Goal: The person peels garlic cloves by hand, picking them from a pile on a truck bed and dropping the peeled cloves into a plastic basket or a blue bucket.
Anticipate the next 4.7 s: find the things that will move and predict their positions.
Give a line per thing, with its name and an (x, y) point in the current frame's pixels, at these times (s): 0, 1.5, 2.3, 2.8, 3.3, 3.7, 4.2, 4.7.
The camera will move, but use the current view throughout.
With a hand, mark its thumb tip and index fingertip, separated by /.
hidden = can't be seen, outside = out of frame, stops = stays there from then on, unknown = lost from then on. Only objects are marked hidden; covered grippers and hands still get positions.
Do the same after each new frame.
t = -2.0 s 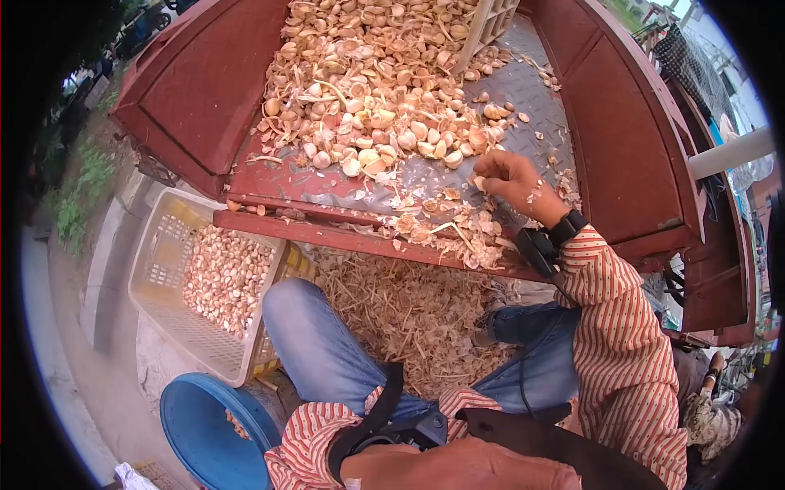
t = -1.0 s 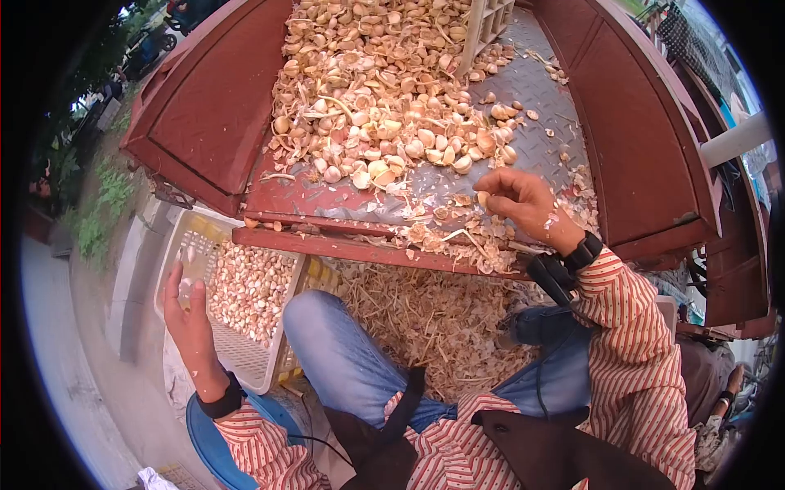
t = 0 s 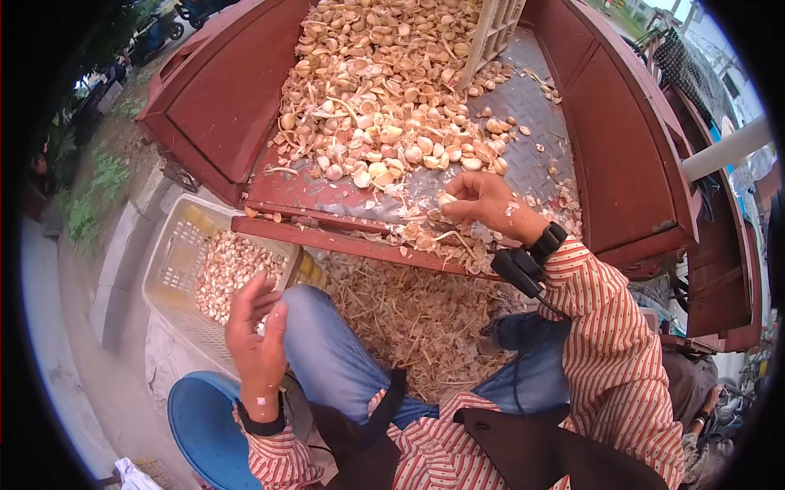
small pale garlic clove: (446, 200) (471, 228) (446, 248) (379, 245) (308, 243) hidden hidden hidden
tan garlic clove: hidden hidden hidden hidden hidden (434, 196) (414, 209) (377, 213)
left hand: (281, 306)/(262, 274) (463, 245)/(451, 211) (433, 238)/(448, 229) (366, 224)/(378, 215) (285, 224)/(308, 222) (352, 206)/(359, 197) (399, 196)/(410, 205) (360, 199)/(378, 206)
right hand: (444, 207)/(449, 205) (459, 230)/(460, 229) (454, 242)/(462, 226) (500, 220)/(505, 203) (445, 180)/(443, 162) (444, 198)/(443, 199) (440, 271)/(438, 258) (455, 145)/(460, 139)

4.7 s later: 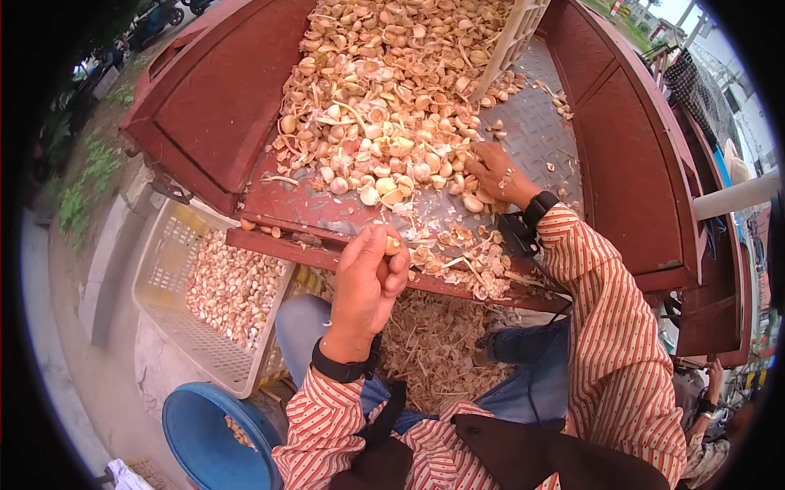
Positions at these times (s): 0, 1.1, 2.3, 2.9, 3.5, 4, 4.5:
tan garlic clove: (392, 245) hidden (388, 362) hidden hidden hidden hidden
pinkish garlic clove: hidden hidden hidden hidden hidden (386, 256) (423, 289)
left hand: (374, 229)/(393, 237) (463, 227)/(463, 213) (373, 343)/(398, 343) (172, 461)/(167, 454) (424, 226)/(420, 216) (371, 250)/(383, 236) (412, 262)/(435, 257)
right hand: (468, 163)/(473, 156) (463, 243)/(468, 226) (417, 373)/(402, 333) (445, 299)/(439, 285) (494, 260)/(495, 255) (427, 215)/(429, 207) (454, 256)/(445, 234)

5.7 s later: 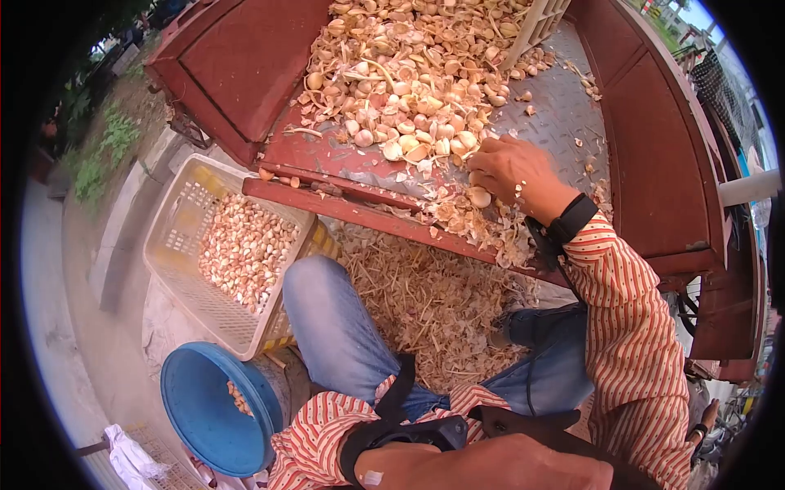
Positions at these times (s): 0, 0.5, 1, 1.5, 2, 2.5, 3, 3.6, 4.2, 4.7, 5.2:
pinkish garlic clove: hidden (449, 238) (481, 253) hidden hidden hidden hidden hidden hidden hidden hidden
white garlic clove: hidden hidden hidden hidden hidden (478, 138) (496, 155) hidden hidden (283, 279) (240, 221)
right hand: (486, 175)/(484, 166) (474, 239)/(472, 225) (493, 228)/(502, 223) (477, 172)/(477, 164) (554, 156)/(550, 155) (542, 170)/(538, 173) (514, 172)/(511, 171) (351, 266)/(352, 243) (485, 167)/(486, 162) (477, 167)/(483, 158) (469, 145)/(472, 141)

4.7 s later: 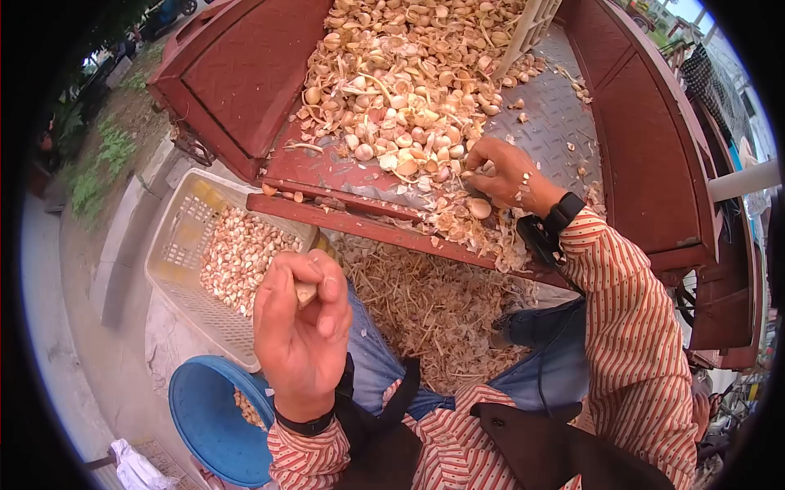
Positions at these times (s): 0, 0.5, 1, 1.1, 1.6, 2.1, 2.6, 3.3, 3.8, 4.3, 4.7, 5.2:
white garlic clove: (304, 293) (249, 237) hidden hidden hidden hidden hidden hidden hidden hidden hidden hidden
small pale garlic clove: hidden hidden (469, 165) (467, 177) (502, 177) hidden hidden hidden hidden hidden hidden hidden
garlic clove with loose tan skin: hidden hidden hidden hidden hidden hidden hidden (614, 448) (579, 442) (526, 427) (467, 405) (480, 215)
dry garlic stem: hidden hidden hidden hidden hidden (534, 148) (545, 165) stops
left hand: (263, 272)/(307, 266) (236, 223)/(251, 210) (417, 194)/(426, 183) (448, 182)/(463, 177) (487, 170)/(500, 161) (299, 185)/(301, 163) (474, 172)/(486, 156) (595, 472)/(631, 448) outside unknown
right hand: (474, 177)/(479, 168) (465, 157)/(468, 152) (470, 174)/(474, 164) (470, 182)/(474, 172) (511, 177)/(496, 153) (544, 149)/(539, 141) (557, 189)/(558, 158) (522, 191)/(521, 180) (510, 198)/(514, 190) (510, 191)/(510, 186) (515, 189)/(516, 185) (493, 212)/(496, 204)

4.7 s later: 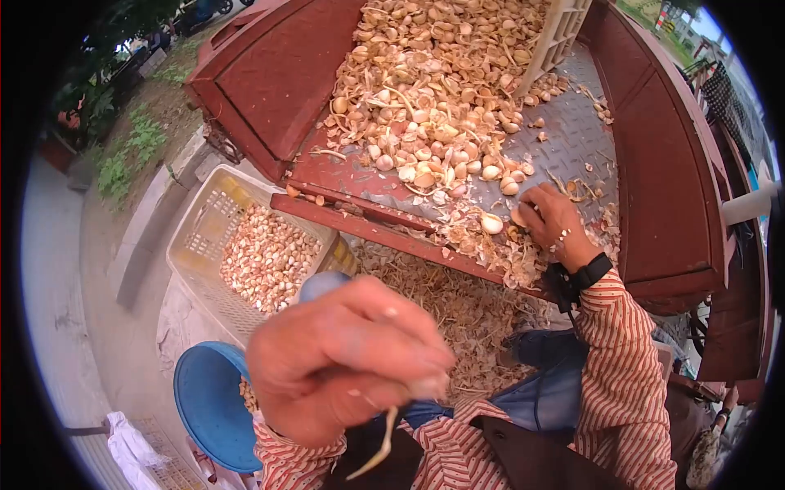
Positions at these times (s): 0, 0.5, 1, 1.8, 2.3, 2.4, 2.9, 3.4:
garlic clove with loose tan skin: (423, 388) (488, 229) (492, 251) (516, 215) (485, 223) (484, 227) (469, 244) (453, 261)
large round garlic clove: (491, 223) (491, 223) (491, 223) (491, 223) (491, 223) (491, 223) (493, 238) (510, 243)
left hand: (394, 397)/(433, 362) (504, 230)/(502, 211) (497, 250)/(502, 228) (513, 202)/(518, 197) (467, 203)/(498, 199) (465, 205)/(500, 206) (503, 232)/(516, 236) (444, 246)/(466, 252)
right hand: (526, 206)/(527, 202) (500, 227)/(504, 219) (515, 228)/(509, 238) (525, 195)/(529, 196) (559, 205)/(554, 190) (546, 216)/(542, 195) (522, 248)/(513, 238) (525, 260)/(523, 235)

